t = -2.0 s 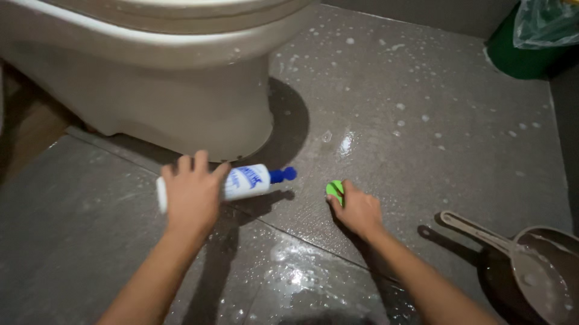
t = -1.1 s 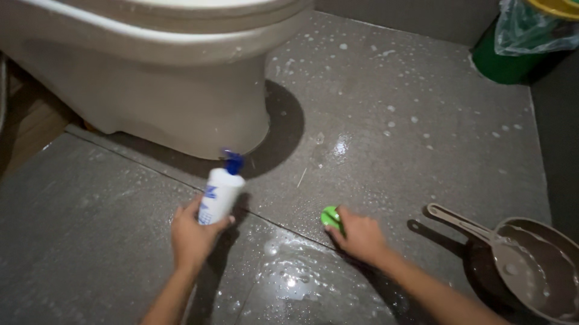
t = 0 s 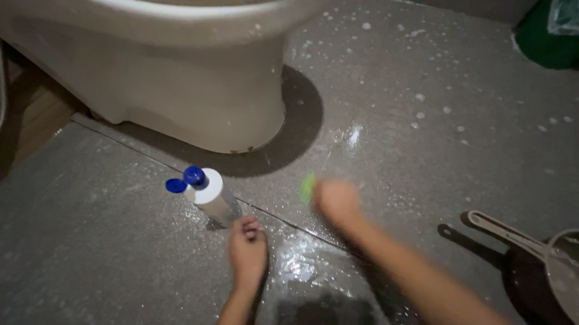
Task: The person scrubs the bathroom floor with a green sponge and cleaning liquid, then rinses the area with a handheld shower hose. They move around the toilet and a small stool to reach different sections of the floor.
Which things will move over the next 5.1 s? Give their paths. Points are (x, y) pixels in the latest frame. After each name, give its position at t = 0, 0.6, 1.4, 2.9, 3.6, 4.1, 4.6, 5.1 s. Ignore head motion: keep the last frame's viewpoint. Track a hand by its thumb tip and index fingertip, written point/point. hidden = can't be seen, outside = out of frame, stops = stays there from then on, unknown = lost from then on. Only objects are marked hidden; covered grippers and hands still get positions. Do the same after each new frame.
green scrubbing sponge: (310, 190) (323, 193) (342, 194) (333, 173) (343, 161) (343, 165) (348, 139) (360, 118)
left hand: (262, 230)/(255, 218) (283, 211)/(281, 200) (351, 196)/(333, 197) (340, 170)/(327, 167) (345, 163)/(334, 162) (344, 162)/(332, 161) (351, 139)/(340, 139) (363, 115)/(355, 120)
right hand: (317, 193)/(321, 195) (321, 195)/(334, 200) (340, 199)/(328, 203) (337, 180)/(322, 178) (346, 166)/(330, 169) (345, 167)/(330, 168) (352, 141)/(336, 142) (358, 126)/(348, 129)

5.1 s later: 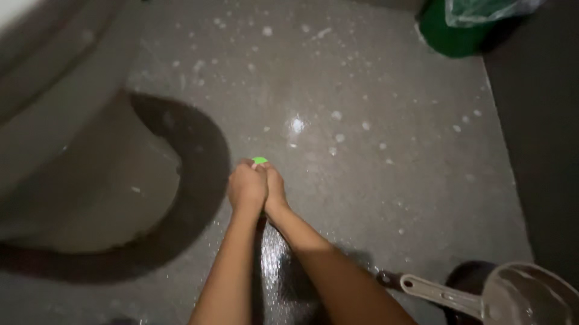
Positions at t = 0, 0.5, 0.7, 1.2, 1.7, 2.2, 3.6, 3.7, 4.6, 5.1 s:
green scrubbing sponge: (260, 162) (263, 151) (261, 126) (368, 148) (241, 133) hidden (248, 192) (248, 172) (254, 239) (230, 207)
left hand: (258, 166)/(253, 168) (265, 150)/(258, 148) (261, 128)/(257, 127) (363, 149)/(356, 156) (241, 135)/(239, 141) (349, 142)/(345, 148) (246, 197)/(238, 193) (248, 174)/(239, 174) (241, 274)/(236, 278) (156, 320)/(103, 321)
right hand: (261, 169)/(253, 174) (263, 155)/(258, 161) (262, 131)/(257, 135) (334, 150)/(328, 153) (243, 137)/(239, 146) (344, 153)/(341, 152) (249, 198)/(243, 204) (247, 180)/(244, 180) (254, 227)/(252, 234) (230, 192)/(227, 199)

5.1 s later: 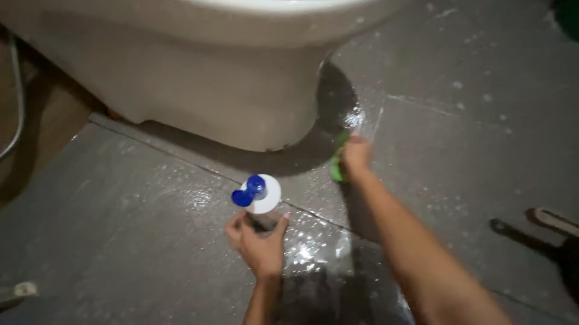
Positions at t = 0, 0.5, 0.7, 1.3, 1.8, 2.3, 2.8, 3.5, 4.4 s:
white cleaner bottle with blue flip cap: (262, 202) (193, 252) (199, 256) (275, 258) (323, 251) (305, 258) (213, 306) (211, 324) (195, 299)
green scrubbing sponge: (340, 161) (333, 251) (338, 242) (505, 296) (434, 265) (367, 258) (332, 314) (351, 290) (360, 279)
left hand: (288, 220)/(244, 208) (231, 253)/(189, 238) (232, 261)/(194, 241) (282, 259)/(251, 238) (314, 260)/(281, 235) (299, 262)/(267, 238) (235, 290)/(203, 273) (234, 302)/(201, 273) (226, 288)/(192, 269)
right hand: (344, 146)/(338, 153) (333, 247)/(338, 259) (342, 240)/(340, 245) (519, 278)/(508, 287) (439, 266)/(436, 264) (364, 276)/(377, 257) outside/(347, 306) (341, 308)/(354, 296) (350, 291)/(364, 283)

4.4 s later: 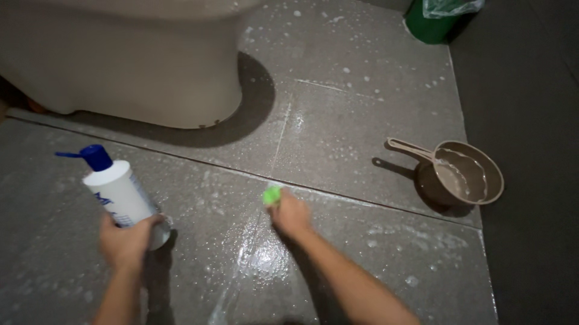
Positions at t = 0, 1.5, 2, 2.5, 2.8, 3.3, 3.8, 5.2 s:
white cleaner bottle with blue flip cap: (125, 200) (179, 202) (189, 209) (186, 216) (164, 229) (70, 305) outside outside
green scrubbing sponge: (273, 197) (310, 200) (265, 185) (238, 188) (282, 187) (283, 191) (192, 248) outside
left hand: (159, 219)/(124, 212) (188, 236)/(163, 207) (207, 239)/(175, 215) (203, 244)/(170, 225) (185, 251)/(152, 240) (106, 315)/(57, 317) outside outside
right hand: (266, 206)/(278, 201) (302, 208)/(312, 207) (262, 194)/(275, 184) (241, 203)/(249, 184) (274, 198)/(280, 186) (276, 198)/(282, 189) (206, 260)/(201, 234) outside

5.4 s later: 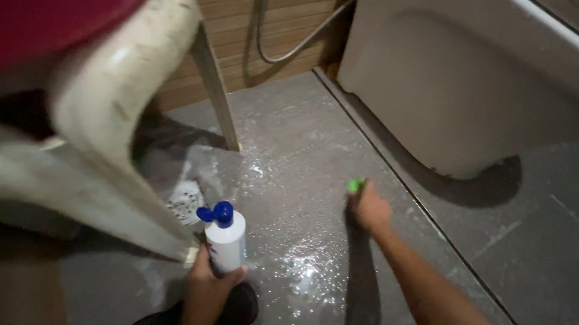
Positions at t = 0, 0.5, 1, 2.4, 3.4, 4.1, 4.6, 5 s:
white cleaner bottle with blue flip cap: (227, 244) (217, 261) (211, 261) (272, 217) stops
green scrubbing sponge: (356, 188) (315, 190) (258, 188) (170, 294) (134, 302) (203, 303) (193, 315) (345, 244)
left hand: (244, 267)/(218, 239) (230, 282)/(207, 257) (228, 279)/(202, 254) (134, 289)/(131, 282) (120, 296)/(114, 288) (127, 292)/(125, 282) (183, 272)/(185, 268) (233, 265)/(235, 262)
right hand: (347, 189)/(360, 183) (309, 198)/(327, 183) (263, 195)/(270, 182) (173, 296)/(177, 286) (135, 312)/(143, 309) (205, 301)/(203, 301) (191, 318)/(196, 314) (345, 244)/(339, 253)

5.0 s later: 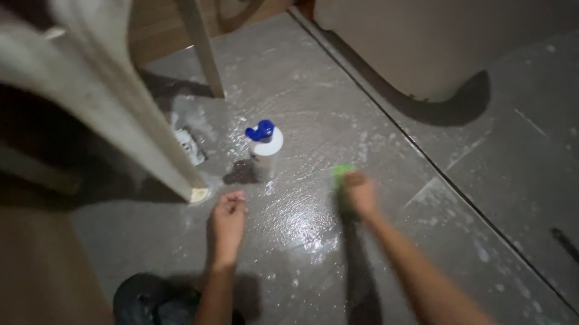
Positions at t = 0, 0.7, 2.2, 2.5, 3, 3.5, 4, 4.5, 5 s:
green scrubbing sponge: (342, 175) (372, 221) (376, 226) (410, 203) (397, 186) (378, 192) (364, 201) (383, 219) (416, 213)
left hand: (242, 197)/(243, 195) (329, 193)/(327, 190) (324, 189)/(324, 183) (319, 192)/(318, 186) (318, 192)/(316, 184) (325, 183)/(323, 176) (333, 183)/(332, 176) (338, 190)/(337, 183) (349, 192)/(348, 186)
right hand: (342, 175)/(337, 185) (382, 221)/(371, 224) (382, 229)/(369, 232) (417, 198)/(409, 208) (402, 196)/(405, 179) (375, 203)/(389, 185) (368, 210)/(371, 196) (389, 232)/(389, 216) (409, 216)/(421, 204)

